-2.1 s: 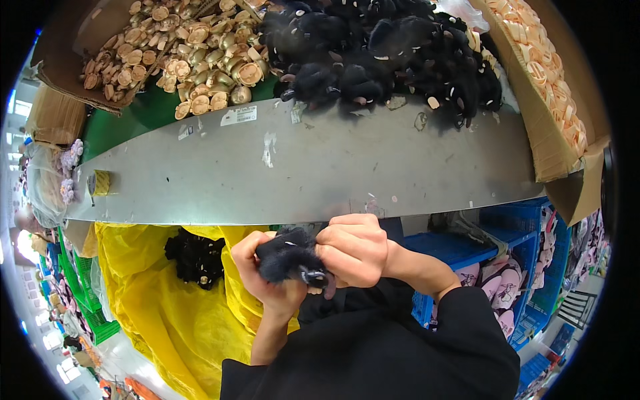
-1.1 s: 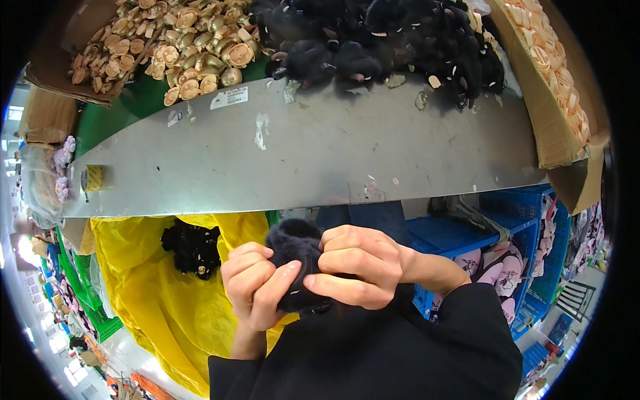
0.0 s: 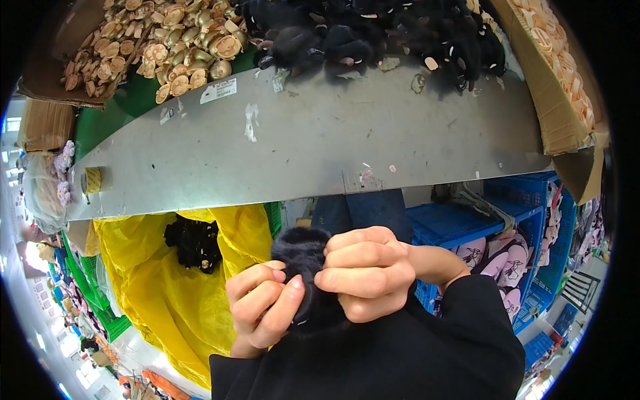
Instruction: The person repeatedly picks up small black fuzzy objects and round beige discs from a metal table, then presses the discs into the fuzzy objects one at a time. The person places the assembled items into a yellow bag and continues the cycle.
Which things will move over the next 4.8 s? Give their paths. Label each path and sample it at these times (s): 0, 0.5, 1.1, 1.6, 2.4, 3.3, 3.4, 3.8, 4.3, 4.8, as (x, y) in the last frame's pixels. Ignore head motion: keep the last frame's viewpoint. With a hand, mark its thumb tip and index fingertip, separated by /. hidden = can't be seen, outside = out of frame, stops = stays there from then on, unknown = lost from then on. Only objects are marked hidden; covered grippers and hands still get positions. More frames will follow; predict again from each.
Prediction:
black fuzzy plush toy: (306, 278) (310, 277) (297, 290) (297, 291) (299, 285) (296, 286) (296, 286) (294, 288) (291, 267) (315, 252)
left hand: (306, 280)/(304, 280) (301, 278)/(299, 283) (289, 276)/(262, 273) (299, 283)/(289, 285) (302, 274)/(289, 270) (297, 278)/(276, 272) (302, 278)/(277, 263) (301, 279)/(283, 275) (287, 256)/(265, 245) (300, 254)/(287, 242)
right hand: (331, 278)/(349, 284) (341, 296)/(369, 291) (311, 274)/(306, 272) (310, 273)/(304, 270) (318, 272)/(306, 247) (308, 269)/(304, 249) (309, 266)/(310, 254) (311, 270)/(310, 260) (311, 261)/(298, 233) (311, 235)/(297, 189)

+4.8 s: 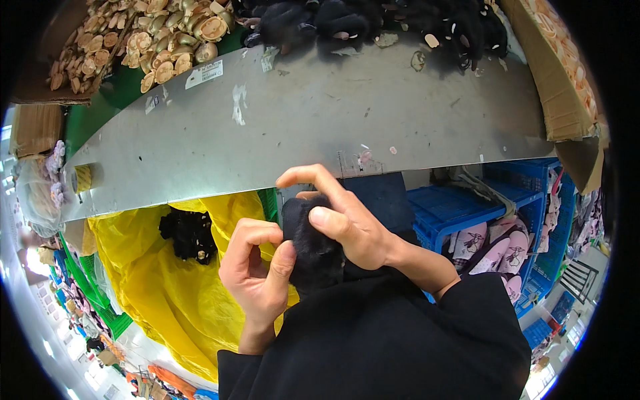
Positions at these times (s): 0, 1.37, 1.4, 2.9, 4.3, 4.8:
black fuzzy plush toy: (312, 243) (344, 253) (344, 250) (271, 176) (263, 238) (277, 201)
beige slotted disc: hidden hidden hidden outside (268, 254) (302, 208)
left hand: (296, 246)/(281, 233) (323, 267)/(329, 227) (325, 268)/(329, 227) (256, 187)/(247, 163) (282, 225)/(260, 213) (290, 221)/(256, 187)
right hand: (306, 226)/(290, 174) (321, 262)/(316, 235) (321, 273)/(314, 238) outside (238, 190)/(259, 220) (276, 222)/(282, 175)

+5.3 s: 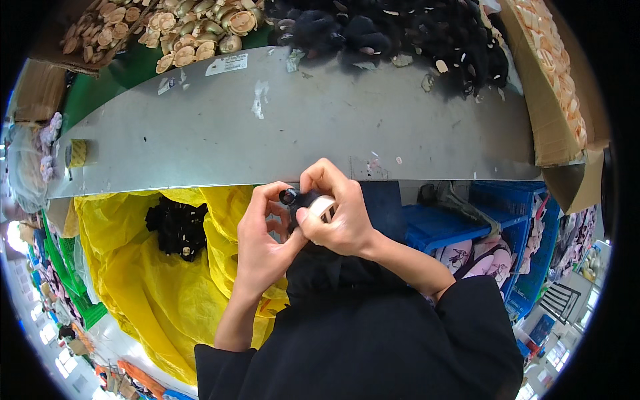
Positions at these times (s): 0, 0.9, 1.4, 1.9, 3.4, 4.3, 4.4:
black fuzzy plush toy: (300, 205) (294, 209) (281, 194) (297, 185) (181, 257) (150, 217) (150, 217)
beige slotted disc: (321, 211) (318, 219) (306, 202) hidden hidden hidden hidden
left hand: (307, 220)/(292, 193) (295, 217)/(281, 192) (277, 211)/(280, 213) (299, 197)/(294, 202) (177, 268)/(164, 268) (190, 235)/(179, 224) (190, 236)/(179, 225)
right hand: (299, 213)/(308, 189) (295, 225)/(300, 190) (279, 216)/(295, 178) (302, 182)/(313, 186) (176, 82)/(187, 71) (170, 65)/(168, 62) (166, 63)/(162, 58)

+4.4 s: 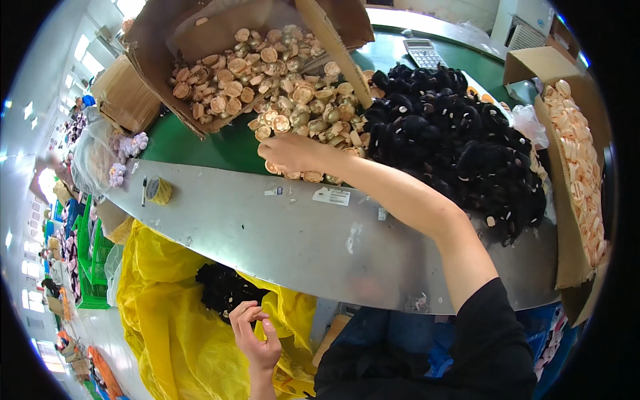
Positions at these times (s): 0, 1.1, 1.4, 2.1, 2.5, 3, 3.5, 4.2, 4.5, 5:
black fuzzy plush toy: (400, 158) (399, 189) (399, 292) (364, 328) (363, 330) (370, 342) (364, 330) (366, 323) (364, 314) (379, 336)
gold domed plastic piece: hidden (450, 321) (455, 297) hidden hidden hidden (417, 332) (399, 320) (382, 324) (399, 316)
left hand: (266, 319)/(259, 308) (395, 204)/(400, 190) (408, 283)/(403, 282) (324, 301)/(351, 292) (368, 334)/(356, 306) (357, 350)/(360, 317) (363, 327)/(360, 300) (371, 330)/(368, 318) (363, 321)/(366, 316) (371, 339)/(378, 311)
right hand: (273, 163)/(270, 157) (449, 311)/(448, 307) (428, 313)/(447, 269) (387, 317)/(384, 321) (382, 319)/(382, 325) (384, 323)/(391, 330) (402, 333)/(406, 317) (385, 313)/(401, 301) (368, 335)/(380, 302) (390, 320)/(391, 312)

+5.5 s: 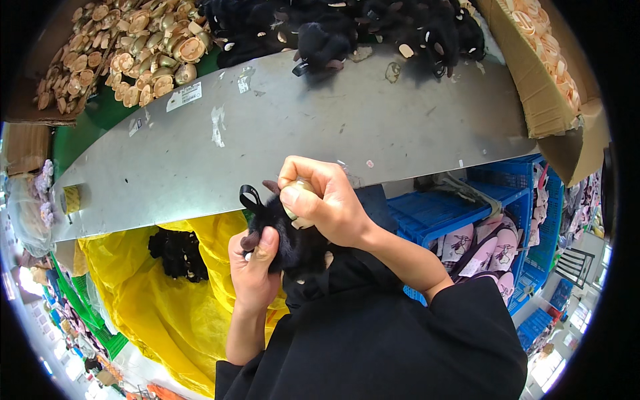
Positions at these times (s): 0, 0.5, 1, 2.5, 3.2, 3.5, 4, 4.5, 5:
black fuzzy plush toy: (286, 240) (302, 247) (282, 229) (281, 212) (296, 234) (296, 236) (310, 277) (310, 272) (261, 265)
gold domed plastic piece: (299, 198) (297, 195) (311, 208) (298, 215) (320, 245) (306, 253) hidden hidden hidden
left hand: (265, 234)/(276, 217) (312, 261)/(317, 243) (278, 226)/(282, 210) (297, 215)/(279, 204) (299, 243)/(284, 225) (291, 236)/(282, 214) (316, 306)/(284, 292) (316, 277)/(276, 217) (287, 299)/(210, 261)
right hand: (284, 196)/(286, 195) (278, 199)/(285, 201) (290, 231)/(297, 196) (298, 196)/(293, 174) (334, 257)/(294, 222) (307, 275)/(299, 238) (317, 342)/(329, 296) (309, 309)/(321, 277) (275, 300)/(285, 272)

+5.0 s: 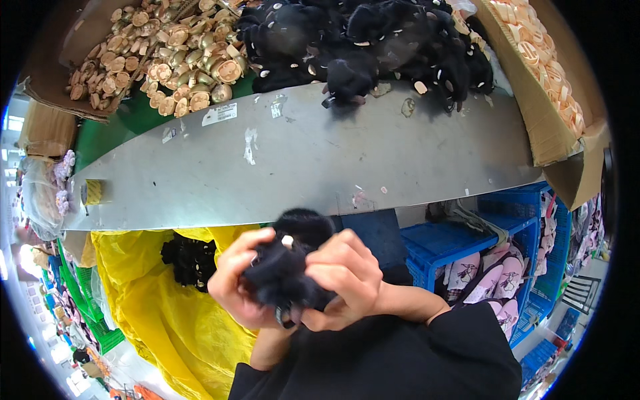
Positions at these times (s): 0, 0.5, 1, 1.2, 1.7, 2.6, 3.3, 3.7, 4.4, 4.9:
black fuzzy plush toy: (287, 265) (327, 237) (321, 237) (335, 257) (347, 272) (301, 216) (308, 250) (295, 260) (290, 232) (282, 221)
beige slotted disc: hidden hidden hidden hidden hidden (464, 28) (328, 239) (317, 255) (314, 248) (304, 226)
left hand: (308, 293)/(242, 257) (315, 255)/(308, 252) (311, 256)/(300, 252) (307, 268)/(307, 232) (346, 285)/(341, 234) (297, 221)/(281, 205) (339, 235)/(313, 224) (335, 240)/(299, 228) (304, 233)/(274, 222) (271, 238)/(274, 215)
right hand: (293, 300)/(306, 273) (327, 228)/(318, 214) (327, 253)/(309, 208) (341, 246)/(305, 231) (328, 233)/(321, 255) (458, 29)/(461, 12) (328, 233)/(319, 207) (312, 251)/(316, 239) (296, 211)/(317, 217) (287, 233)/(325, 223)

